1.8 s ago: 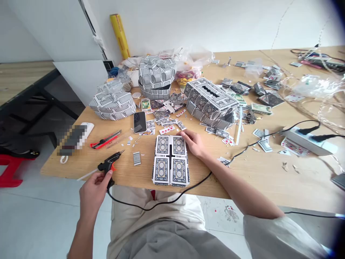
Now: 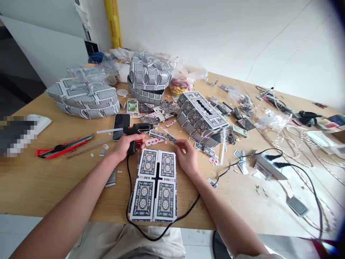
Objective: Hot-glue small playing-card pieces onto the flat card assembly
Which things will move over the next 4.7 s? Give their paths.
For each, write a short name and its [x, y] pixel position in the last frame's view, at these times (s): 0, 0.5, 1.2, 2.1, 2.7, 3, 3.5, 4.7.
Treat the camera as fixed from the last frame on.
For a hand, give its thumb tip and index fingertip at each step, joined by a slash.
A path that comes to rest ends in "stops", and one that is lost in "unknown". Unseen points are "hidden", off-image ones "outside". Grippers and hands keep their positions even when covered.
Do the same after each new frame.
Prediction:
black hot glue gun: [134, 130] [141, 134] [147, 133] [154, 136] [144, 144] stops
narrow patterned playing-card strip: [171, 138] [175, 141] [177, 142] [179, 140] [180, 142] [179, 142] [178, 143] [172, 143]
left hand: [145, 137]/[142, 143] [149, 141]/[146, 147] [149, 141]/[150, 144] [152, 140]/[145, 139] [152, 138]/[149, 141] [149, 136]/[148, 141] [147, 138]/[144, 140] [158, 147]/[159, 144]
right hand: [176, 146]/[175, 144] [177, 144]/[177, 140] [175, 145]/[183, 140] [180, 141]/[185, 139] [181, 141]/[184, 139] [180, 141]/[183, 138] [177, 142]/[181, 138] [171, 147]/[175, 140]

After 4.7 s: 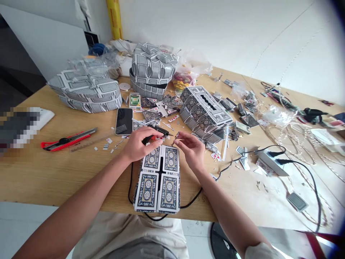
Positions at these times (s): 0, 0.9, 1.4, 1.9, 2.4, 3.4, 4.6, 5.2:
narrow patterned playing-card strip: [176, 137] [159, 133] [161, 133] [162, 133] [160, 134] [157, 131] stops
left hand: [163, 141]/[164, 137] [165, 144]/[162, 135] [164, 142]/[162, 132] [161, 141]/[161, 129] [158, 138]/[161, 129] [157, 135]/[159, 132] [161, 136]/[159, 137] [157, 133]/[155, 138]
right hand: [175, 141]/[180, 134] [159, 139]/[160, 132] [161, 140]/[160, 129] [163, 139]/[159, 129] [159, 134]/[162, 134] [158, 136]/[158, 131] [161, 139]/[155, 127] [158, 139]/[154, 126]

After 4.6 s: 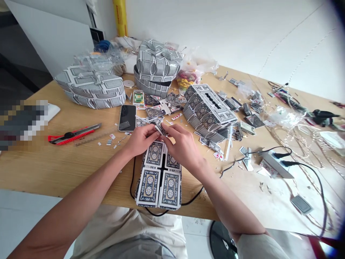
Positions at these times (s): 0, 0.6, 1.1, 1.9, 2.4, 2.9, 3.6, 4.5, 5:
left hand: [164, 133]/[162, 135] [160, 131]/[158, 135] [163, 132]/[159, 137] [163, 134]/[161, 136] [159, 128]/[156, 123] [161, 133]/[160, 135] [160, 133]/[158, 140] [158, 130]/[154, 138] [158, 130]/[154, 138]
right hand: [164, 136]/[158, 124] [161, 136]/[157, 123] [164, 136]/[156, 125] [165, 134]/[160, 125] [168, 140]/[166, 131] [163, 161]/[163, 145] [170, 161]/[170, 157] [167, 162]/[166, 167] [157, 161]/[152, 166]

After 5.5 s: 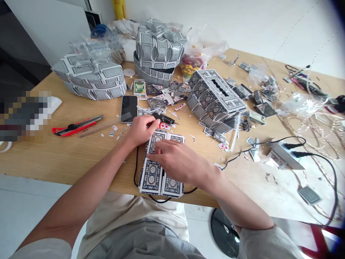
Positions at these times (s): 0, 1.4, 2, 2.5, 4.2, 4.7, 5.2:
black hot glue gun: [163, 119] [107, 131] [103, 164] [115, 183] [103, 159] stops
narrow patterned playing-card strip: hidden [121, 115] [117, 147] [132, 165] [191, 128] stops
left hand: [160, 120]/[156, 129] [116, 142]/[114, 142] [110, 168]/[116, 173] [124, 194]/[126, 192] [107, 162]/[112, 167] stops
right hand: [161, 158]/[152, 161] [162, 151]/[146, 152] [152, 154]/[144, 153] [141, 171]/[144, 172] unknown

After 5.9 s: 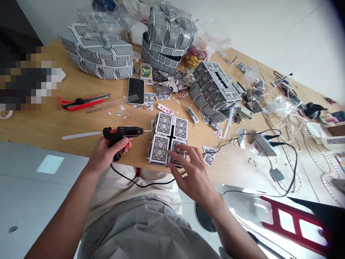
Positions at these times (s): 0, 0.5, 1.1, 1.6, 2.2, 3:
black hot glue gun: [120, 134] [129, 148] [147, 162] [146, 163] [125, 162] [129, 140]
left hand: [127, 138]/[129, 143] [138, 154]/[133, 160] [155, 170]/[157, 165] [153, 172]/[153, 168] [135, 166]/[136, 171] [133, 144]/[136, 149]
right hand: [172, 162]/[168, 153] [174, 164]/[170, 157] [175, 163]/[171, 158] [178, 166]/[172, 160] [178, 172]/[172, 162] [181, 170]/[174, 163]

